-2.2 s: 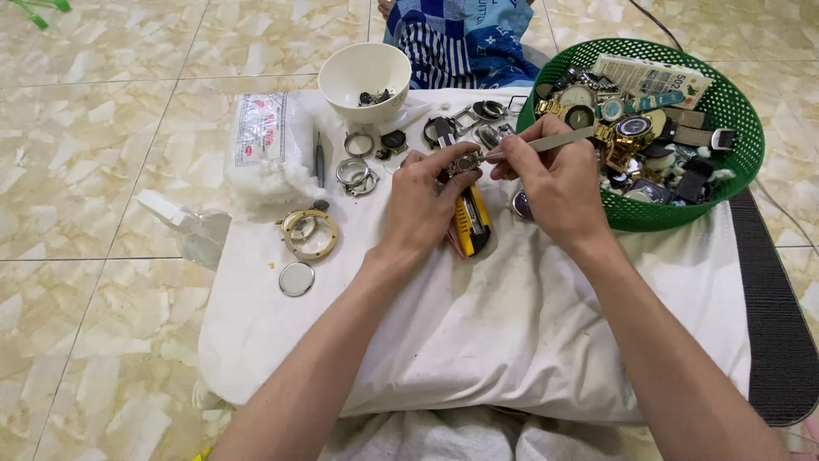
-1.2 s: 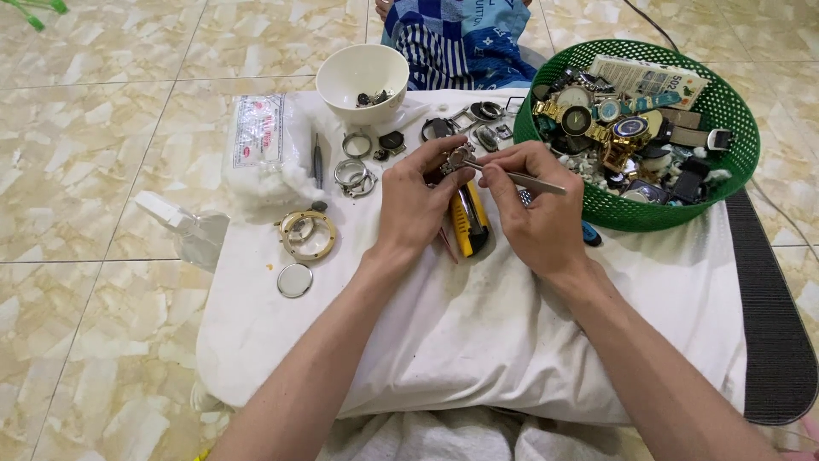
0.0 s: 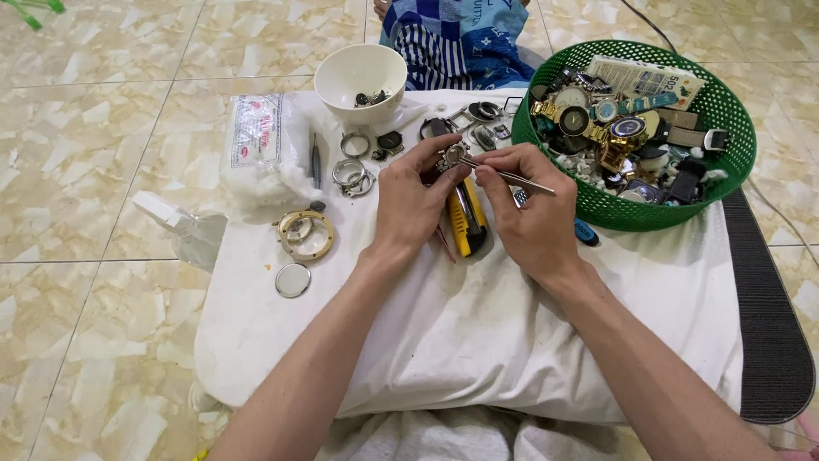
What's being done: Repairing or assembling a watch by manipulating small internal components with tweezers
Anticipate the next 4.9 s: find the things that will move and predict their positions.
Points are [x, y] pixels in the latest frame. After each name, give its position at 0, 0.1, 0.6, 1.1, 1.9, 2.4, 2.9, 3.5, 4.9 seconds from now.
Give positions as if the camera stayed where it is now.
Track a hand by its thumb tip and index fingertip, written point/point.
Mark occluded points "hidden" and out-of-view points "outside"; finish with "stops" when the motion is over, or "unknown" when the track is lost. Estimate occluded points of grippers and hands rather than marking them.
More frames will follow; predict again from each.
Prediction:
silver metal tweezers: [508, 177] [507, 177] [512, 175] [508, 177] [508, 177] [514, 174] [510, 173] [515, 174] [528, 162]
left hand: [470, 169]/[461, 137] [469, 168]/[460, 136] [472, 168]/[461, 137] [471, 168]/[461, 140] [471, 166]/[464, 144] [471, 172]/[470, 150] [473, 171]/[473, 146] [471, 171]/[474, 146] [478, 178]/[479, 155]

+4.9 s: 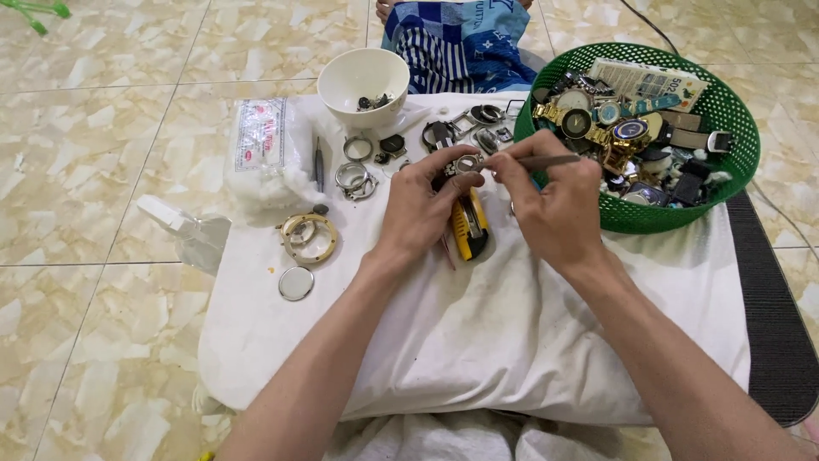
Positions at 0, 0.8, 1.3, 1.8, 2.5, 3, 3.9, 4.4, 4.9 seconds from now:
silver metal tweezers: [530, 163] [517, 164] [521, 175] [507, 170] [504, 158] [529, 161] [523, 163] [521, 148] [522, 167]
right hand: [493, 153]/[494, 163] [485, 147]/[482, 158] [482, 170]/[485, 176] [475, 154]/[472, 166] [473, 146]/[469, 161] [490, 157]/[489, 167] [482, 167]/[480, 169] [486, 149]/[484, 152] [481, 168]/[481, 172]

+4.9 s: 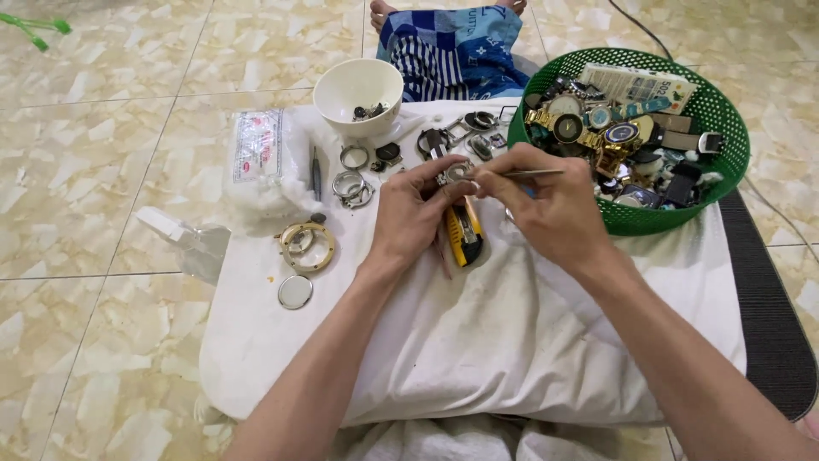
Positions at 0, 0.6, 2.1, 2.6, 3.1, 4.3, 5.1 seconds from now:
silver metal tweezers: [516, 174] [511, 172] [514, 145] [513, 140] [497, 148] [537, 164] [534, 178]
small silver watch case: [456, 173] [456, 173] [454, 168] [457, 148] [451, 167] [423, 186] hidden
left hand: [474, 187]/[474, 162] [471, 183]/[472, 159] [467, 183]/[459, 161] [463, 168]/[459, 159] [457, 179]/[451, 164] [441, 180]/[443, 178] [460, 165]/[462, 176]
right hand: [476, 176]/[476, 180] [473, 174]/[469, 177] [472, 154]/[464, 159] [467, 154]/[469, 144] [471, 161]/[466, 155] [521, 132]/[498, 163] [506, 160]/[504, 172]

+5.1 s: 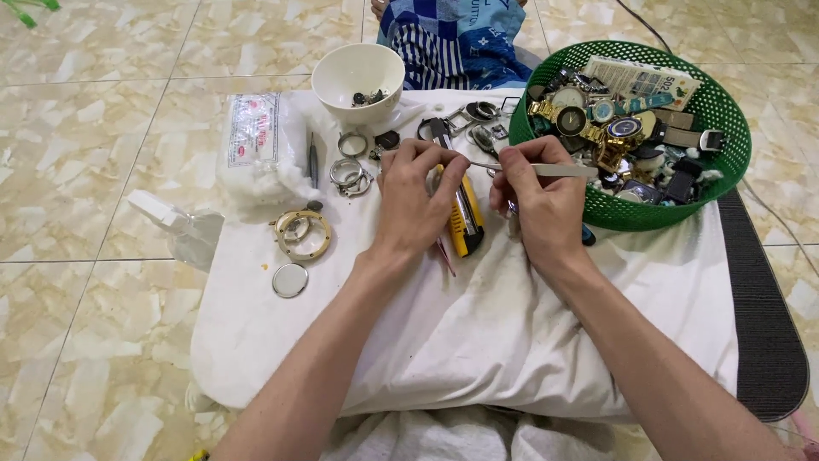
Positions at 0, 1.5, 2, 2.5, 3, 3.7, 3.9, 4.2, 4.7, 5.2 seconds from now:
silver metal tweezers: [535, 169] [521, 164] [350, 171] [332, 175] [367, 166] [363, 169] [363, 166] [375, 160] stops
small silver watch case: hidden [405, 173] [399, 176] [393, 178] stops
left hand: [461, 153]/[462, 165] [432, 146]/[435, 158] [241, 186]/[312, 159] [259, 188]/[314, 164] [298, 175]/[309, 154] [305, 182]/[313, 154] [305, 185]/[312, 155] [303, 180]/[312, 152] [307, 180]/[315, 151] [312, 181]/[320, 152]
right hand: [507, 150]/[505, 162] [495, 156]/[495, 155] [314, 185]/[321, 172] [303, 186]/[306, 177] [339, 175]/[341, 169] [329, 187]/[339, 178] [331, 184]/[336, 176] [339, 176]/[345, 171] stops

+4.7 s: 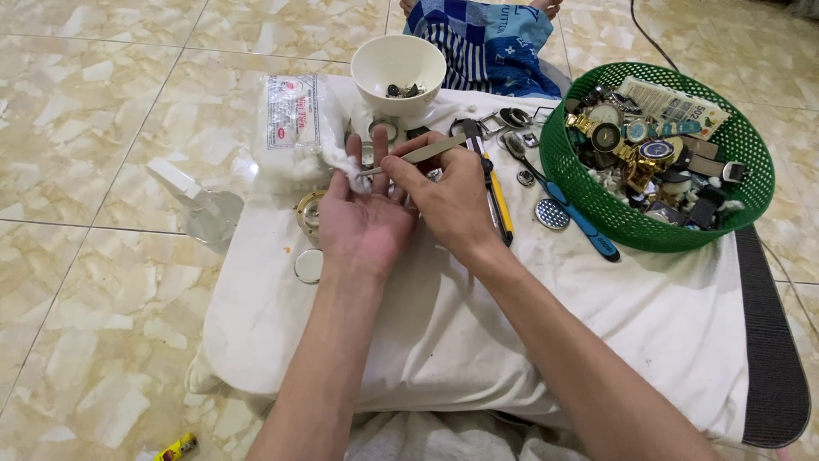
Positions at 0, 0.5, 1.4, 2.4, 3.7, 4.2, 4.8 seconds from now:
silver metal tweezers: [415, 156] [415, 156] [437, 160] [486, 137] [492, 145] [490, 140] [487, 137]
small white cotton tuft: [360, 183] [356, 186] [365, 183] [421, 151] [413, 152] [392, 136] [384, 139]
left hand: [335, 167]/[348, 138] [339, 169]/[352, 140] [337, 158]/[351, 143] [431, 159]/[422, 145] [402, 151]/[413, 157] [383, 137]/[390, 130] [377, 140]/[372, 141]
right hand: [384, 167]/[389, 162] [386, 165]/[387, 161] [412, 157]/[418, 165] [478, 121]/[486, 138] [493, 125]/[489, 148] [487, 120]/[483, 144] [489, 115]/[485, 138]

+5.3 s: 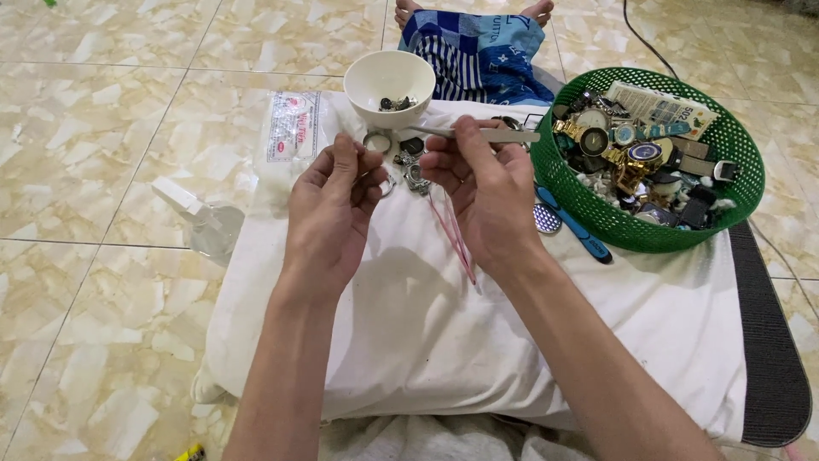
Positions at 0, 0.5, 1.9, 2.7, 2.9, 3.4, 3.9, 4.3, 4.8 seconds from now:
silver metal tweezers: [476, 134] [450, 145] [454, 150] [452, 146] [453, 146] [452, 146] [450, 147] [448, 149] [438, 154]
small white cotton tuft: [354, 145] [358, 156] [377, 152] [372, 144] [373, 145] [375, 147] [374, 145] [372, 142] [365, 145]
left hand: [338, 137]/[359, 153] [348, 148]/[367, 142] [367, 146]/[381, 145] [361, 146]/[371, 134] [363, 148]/[370, 138] [360, 147]/[374, 139] [364, 151]/[368, 143] [365, 149]/[366, 142] [357, 150]/[362, 145]
right hand: [467, 118]/[462, 128] [441, 138]/[443, 141] [436, 141]/[440, 147] [441, 134]/[442, 140] [437, 133]/[439, 139] [438, 135]/[440, 142] [441, 134]/[437, 142] [436, 139]/[436, 143] [429, 142]/[433, 150]

